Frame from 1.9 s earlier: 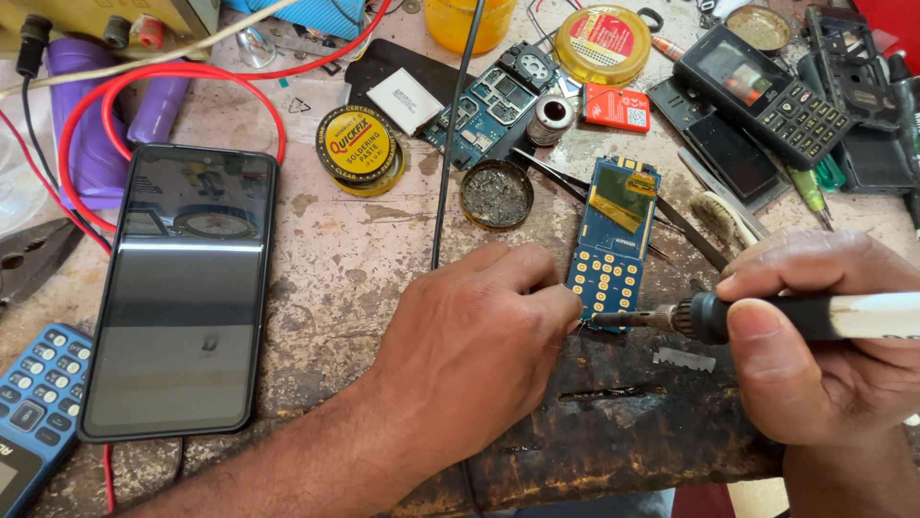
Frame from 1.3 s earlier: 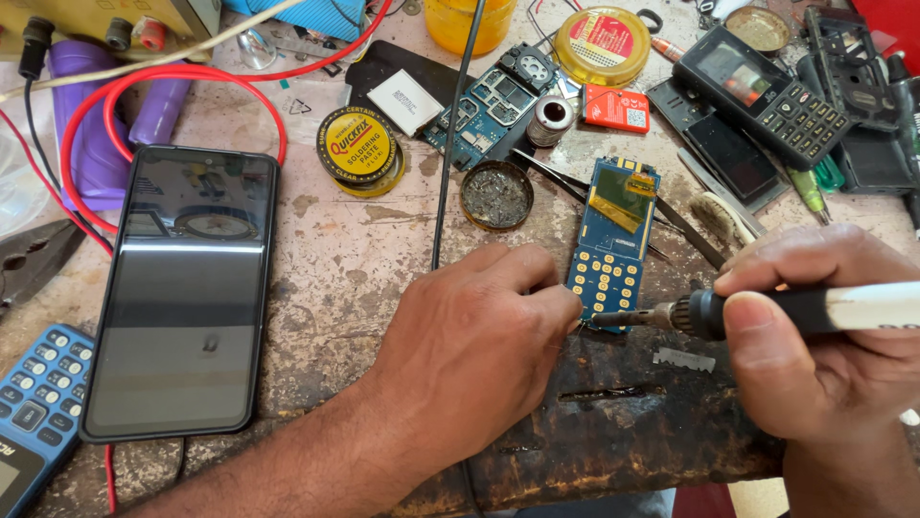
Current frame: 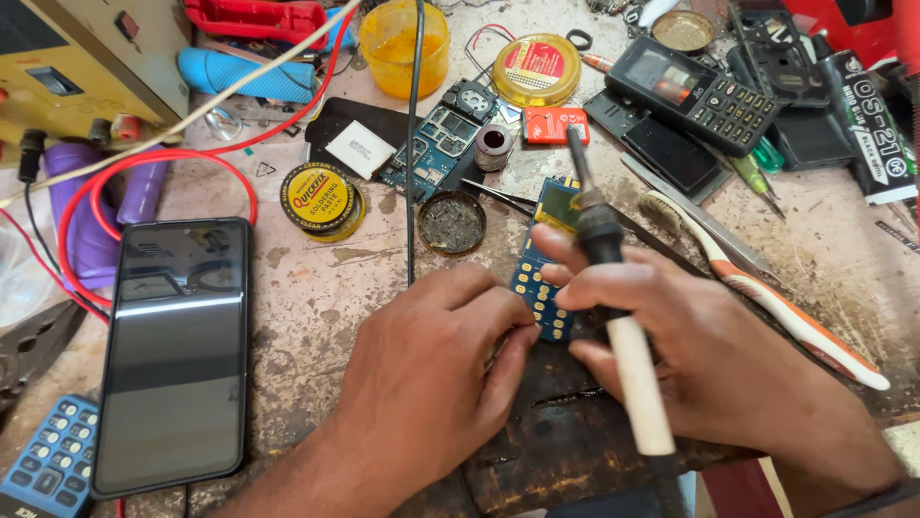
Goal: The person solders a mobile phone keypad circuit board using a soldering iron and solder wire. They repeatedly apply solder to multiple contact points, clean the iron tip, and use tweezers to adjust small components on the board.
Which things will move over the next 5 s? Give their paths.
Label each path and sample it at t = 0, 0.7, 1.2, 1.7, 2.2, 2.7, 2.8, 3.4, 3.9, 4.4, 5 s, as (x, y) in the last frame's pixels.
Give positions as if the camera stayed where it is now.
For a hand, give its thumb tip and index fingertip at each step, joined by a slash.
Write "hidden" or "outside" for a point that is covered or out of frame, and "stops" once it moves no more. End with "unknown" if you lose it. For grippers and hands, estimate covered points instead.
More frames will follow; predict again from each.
soldering iron with black and white handle: (609, 273) (590, 276) (597, 282) (643, 332) (652, 354) (654, 319) (657, 312) (607, 332) (704, 137) (579, 169) (573, 172)
blue phone keypad circuit board: (548, 262) (561, 282) (563, 283) (569, 274) stops
small spool of solder wire: hidden hidden (413, 384) (464, 403) (450, 431) (449, 419) (448, 416) hidden hidden hidden hidden
left hand: (528, 344)/(517, 327) (567, 453)/(564, 418) (467, 348)/(461, 348) (444, 332)/(498, 353) (519, 423)/(515, 406) (513, 396)/(502, 385) (510, 400)/(499, 388) (503, 392)/(501, 370) (483, 363)/(473, 354) (465, 366)/(458, 356) (468, 359)/(458, 352)
right hand: (577, 366)/(574, 292) (544, 354)/(558, 277) (547, 359)/(564, 282) (546, 411)/(603, 322) (584, 397)/(605, 367) (578, 362)/(609, 314) (581, 400)/(616, 317) (556, 371)/(571, 343) (676, 160)/(674, 125) (536, 178)/(548, 163) (531, 174)/(544, 168)

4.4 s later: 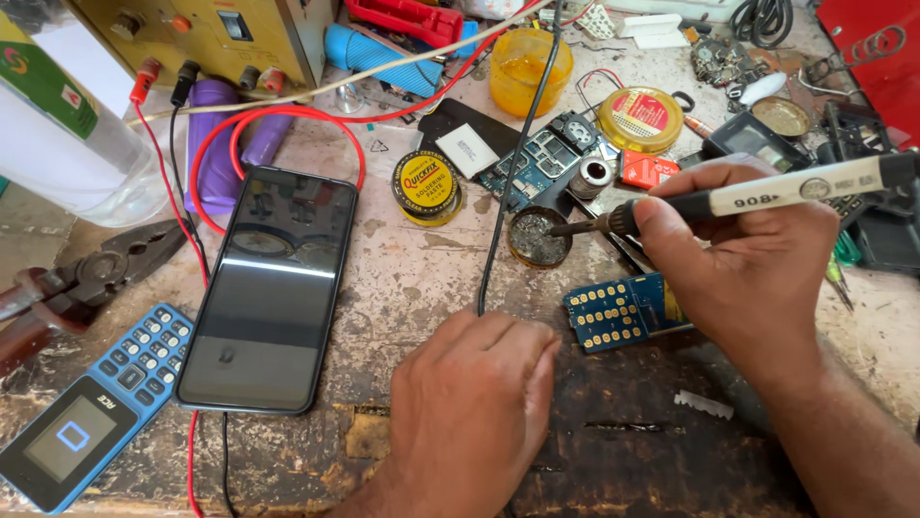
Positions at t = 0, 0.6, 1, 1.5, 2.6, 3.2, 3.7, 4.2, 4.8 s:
soldering iron with black and white handle: (697, 206) (693, 208) (690, 208) (690, 207) (699, 175) (783, 213) (795, 210) (789, 235) (761, 264)
left hand: (549, 360)/(544, 350) (553, 354)/(545, 346) (552, 356)/(545, 348) (552, 358)/(545, 346) (548, 352)/(540, 347) (561, 355)/(553, 343) (562, 347)/(557, 340) (560, 331)/(555, 324) (565, 332)/(558, 324)
right hand: (653, 206)/(666, 195) (652, 200)/(663, 198) (655, 205)/(661, 201) (651, 204)/(658, 203) (653, 169)/(657, 173) (800, 164)/(761, 191) (816, 172)/(793, 204) (767, 218)/(777, 228) (721, 251)/(732, 252)

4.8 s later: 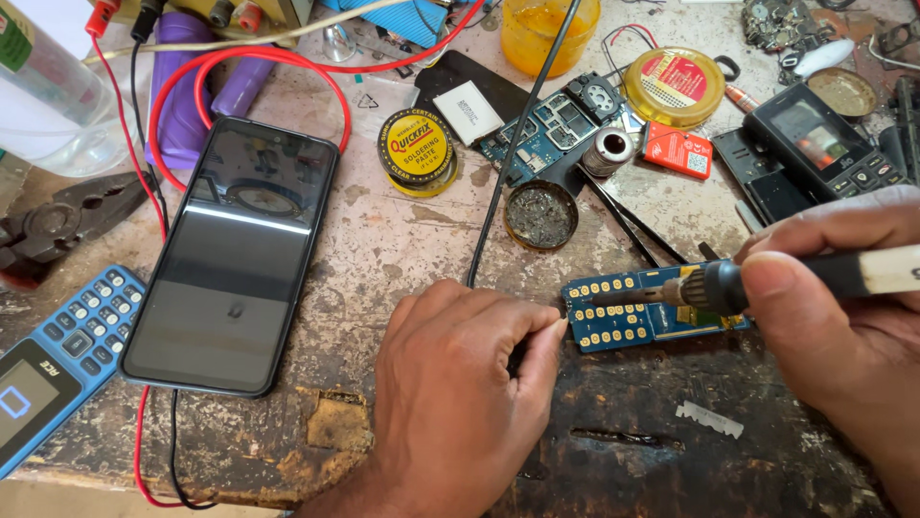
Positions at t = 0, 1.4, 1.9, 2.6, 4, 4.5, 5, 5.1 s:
soldering iron with black and white handle: (798, 279) (787, 283) (820, 234) (791, 254) (760, 266) stops
left hand: (554, 335)/(547, 325) (553, 341)/(547, 335) (564, 350)/(556, 344) (558, 335)/(552, 338) stops
right hand: (751, 259)/(763, 260) (736, 272)/(755, 258) (777, 232)/(778, 221) (738, 242)/(737, 239) (708, 266)/(724, 253) stops

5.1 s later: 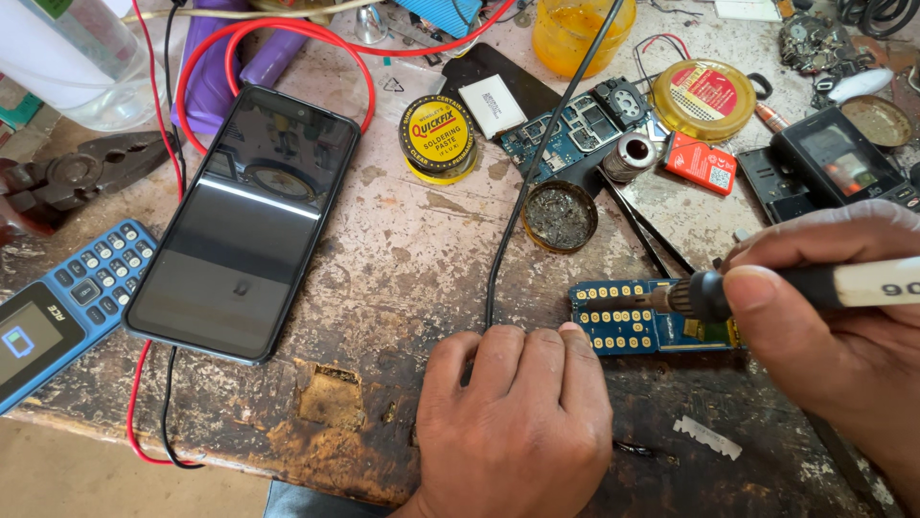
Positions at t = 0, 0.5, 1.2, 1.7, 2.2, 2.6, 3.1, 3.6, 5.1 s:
soldering iron with black and white handle: (791, 289) (781, 289) (778, 291) (789, 288) (788, 289) (778, 294) (828, 250) (771, 340) (827, 259)
left hand: (575, 343)/(564, 336) (573, 348)/(563, 330) (570, 352)/(560, 333) (571, 353)/(561, 334) (568, 348)/(562, 331) (568, 351)/(560, 337) (567, 345)/(577, 320) (575, 344)/(580, 323) (571, 331)/(559, 320)
right hand: (737, 281)/(748, 269) (730, 283)/(738, 275) (723, 282)/(734, 274) (730, 276)/(733, 284) (731, 281)/(746, 272) (723, 286)/(733, 288) (822, 325)/(802, 244) (663, 358)/(722, 310) (802, 290)/(806, 224)

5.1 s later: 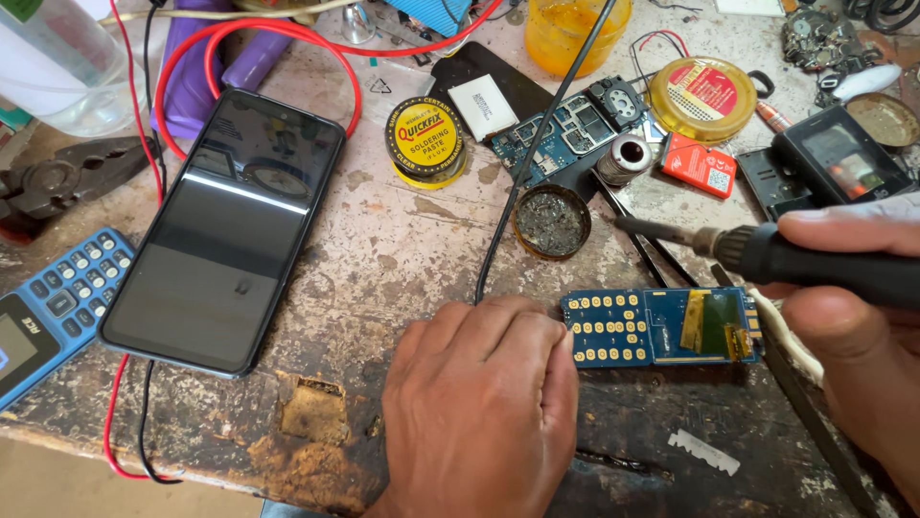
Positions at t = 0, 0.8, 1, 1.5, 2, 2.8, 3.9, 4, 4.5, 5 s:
soldering iron with black and white handle: (827, 268) (765, 288) (741, 328) (737, 410) (789, 436) (858, 459) outside outside (820, 445) (816, 418)
blue phone keypad circuit board: (660, 327) (656, 335) (661, 340) (634, 419) (647, 380) (623, 333) stops
small spool of solder wire: hidden hidden hidden hidden (529, 353) (541, 354) (549, 270) stops
left hand: (565, 343)/(552, 332) (578, 361)/(562, 343) (576, 359)/(557, 360) (580, 361)/(574, 353) (612, 319)/(608, 303) (612, 318)/(597, 312) (629, 256)/(623, 250) (621, 252)/(612, 251) (624, 250)/(615, 242) (624, 250)/(619, 239)
right hand: (801, 300)/(805, 231) (685, 350)/(712, 274) (666, 402)/(701, 324) (610, 469)/(675, 390) (644, 456)/(725, 410) (769, 456)/(791, 393) outside/(912, 354) outside/(898, 370) (854, 422)/(830, 405) (781, 428)/(860, 392)

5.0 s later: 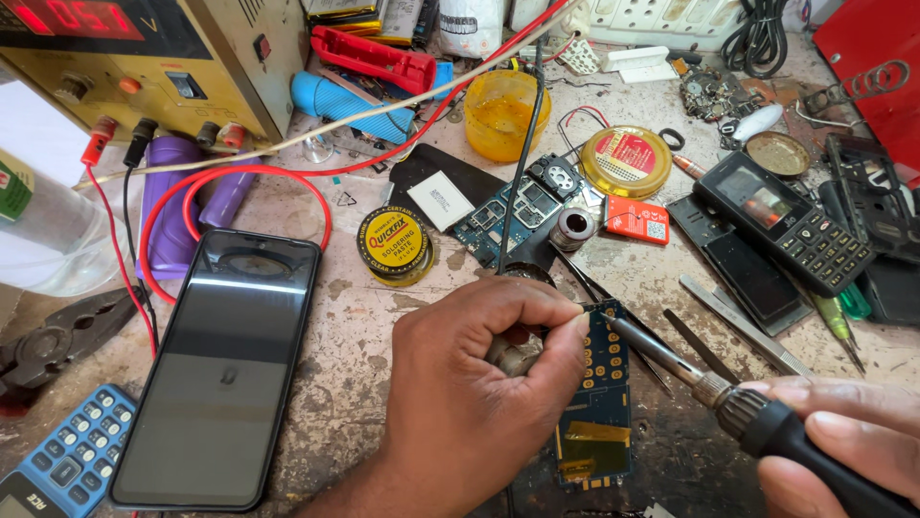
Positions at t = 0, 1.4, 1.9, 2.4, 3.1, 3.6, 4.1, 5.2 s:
soldering iron with black and white handle: (791, 439) (781, 441) (777, 437) (769, 443) (786, 445) (781, 445) (776, 443) (782, 451)
right hand: (766, 454)/(818, 407) (744, 463)/(809, 415) (749, 465)/(812, 412) (738, 455)/(804, 415) (768, 470)/(826, 425) (812, 446)/(807, 409) (803, 453)/(814, 403) (806, 418)/(808, 364)

